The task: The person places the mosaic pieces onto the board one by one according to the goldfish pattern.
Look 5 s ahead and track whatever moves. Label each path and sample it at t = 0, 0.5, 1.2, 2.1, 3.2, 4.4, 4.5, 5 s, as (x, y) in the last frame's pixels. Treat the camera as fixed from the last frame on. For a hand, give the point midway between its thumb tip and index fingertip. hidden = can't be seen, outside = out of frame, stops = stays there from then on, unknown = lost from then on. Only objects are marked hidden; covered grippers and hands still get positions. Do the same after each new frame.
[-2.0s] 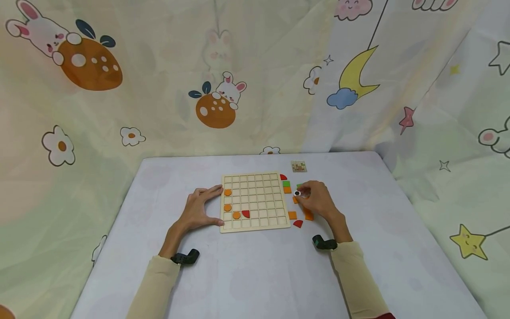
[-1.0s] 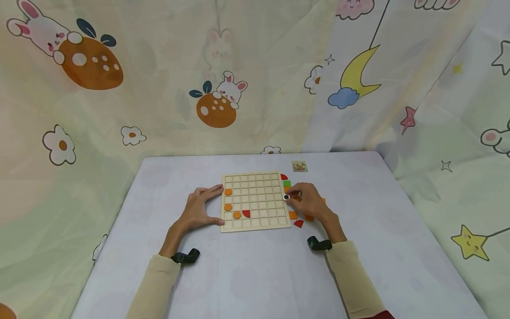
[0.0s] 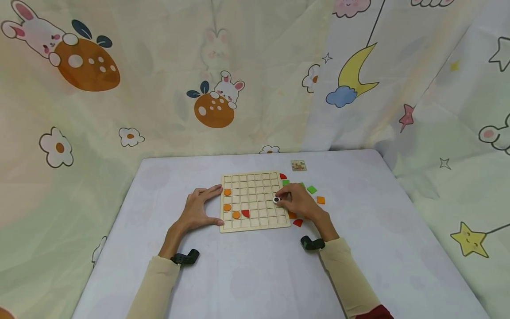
white eye tile with black dot: (277, 199) (271, 201) (261, 202) (252, 203) (246, 205) stops
right hand: (278, 202) (272, 203) (263, 204) (252, 205) (247, 206) (247, 207) (247, 207) (250, 204)

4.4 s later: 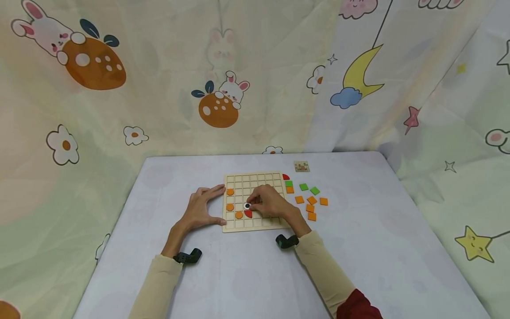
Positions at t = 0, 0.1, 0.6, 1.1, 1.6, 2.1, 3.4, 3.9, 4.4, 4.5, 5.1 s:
right hand: (250, 207) (250, 207) (253, 204) (256, 203) (260, 203) (266, 202) (288, 200) (297, 200) (302, 200) stops

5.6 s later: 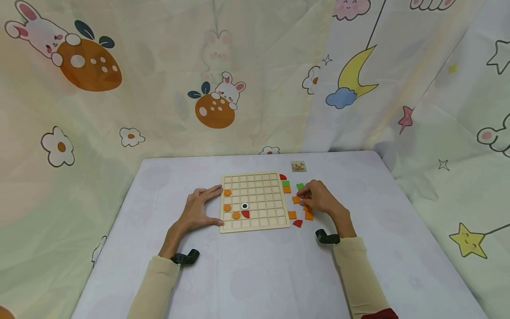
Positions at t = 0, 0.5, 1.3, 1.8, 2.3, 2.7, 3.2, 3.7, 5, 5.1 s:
orange square tile: (296, 199) (297, 200) (294, 199) (293, 199) (290, 198) (288, 198) (282, 199) (275, 198) (264, 198) (263, 198)
right hand: (300, 201) (300, 201) (298, 200) (297, 200) (295, 199) (292, 199) (286, 199) (279, 200) (267, 199) (266, 199)

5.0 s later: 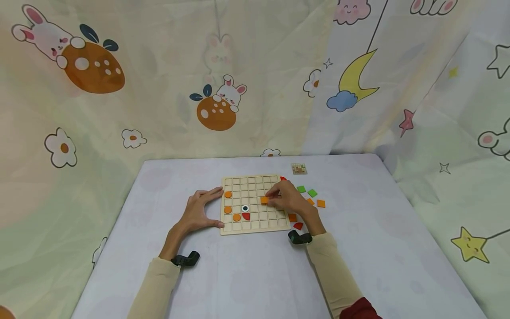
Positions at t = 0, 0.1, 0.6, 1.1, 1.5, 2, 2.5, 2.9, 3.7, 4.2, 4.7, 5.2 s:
orange square tile: (265, 200) (264, 200) (258, 200) (255, 201) (252, 200) (249, 200) (247, 201) stops
right hand: (267, 201) (266, 201) (262, 203) (258, 202) (256, 201) (252, 202) (250, 202) (249, 202) (249, 201) (248, 201) (249, 200) (255, 199)

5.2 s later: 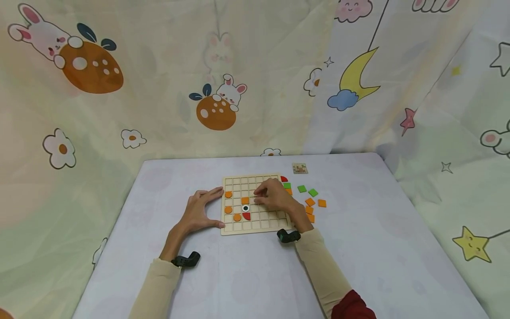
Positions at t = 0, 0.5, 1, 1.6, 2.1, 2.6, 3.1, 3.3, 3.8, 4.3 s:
right hand: (255, 199) (261, 196) (265, 194) (274, 190) (281, 189) (285, 189) (287, 188) (287, 187) (287, 179) (286, 176)

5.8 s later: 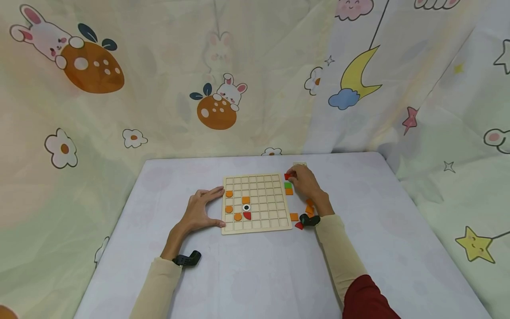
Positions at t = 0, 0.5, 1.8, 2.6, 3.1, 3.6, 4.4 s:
red quarter-circle tile: (288, 176) (284, 176) (260, 184) (252, 187) (250, 190) (246, 192) (245, 193)
right hand: (290, 177) (286, 177) (261, 185) (253, 187) (251, 188) (248, 189) (246, 191)

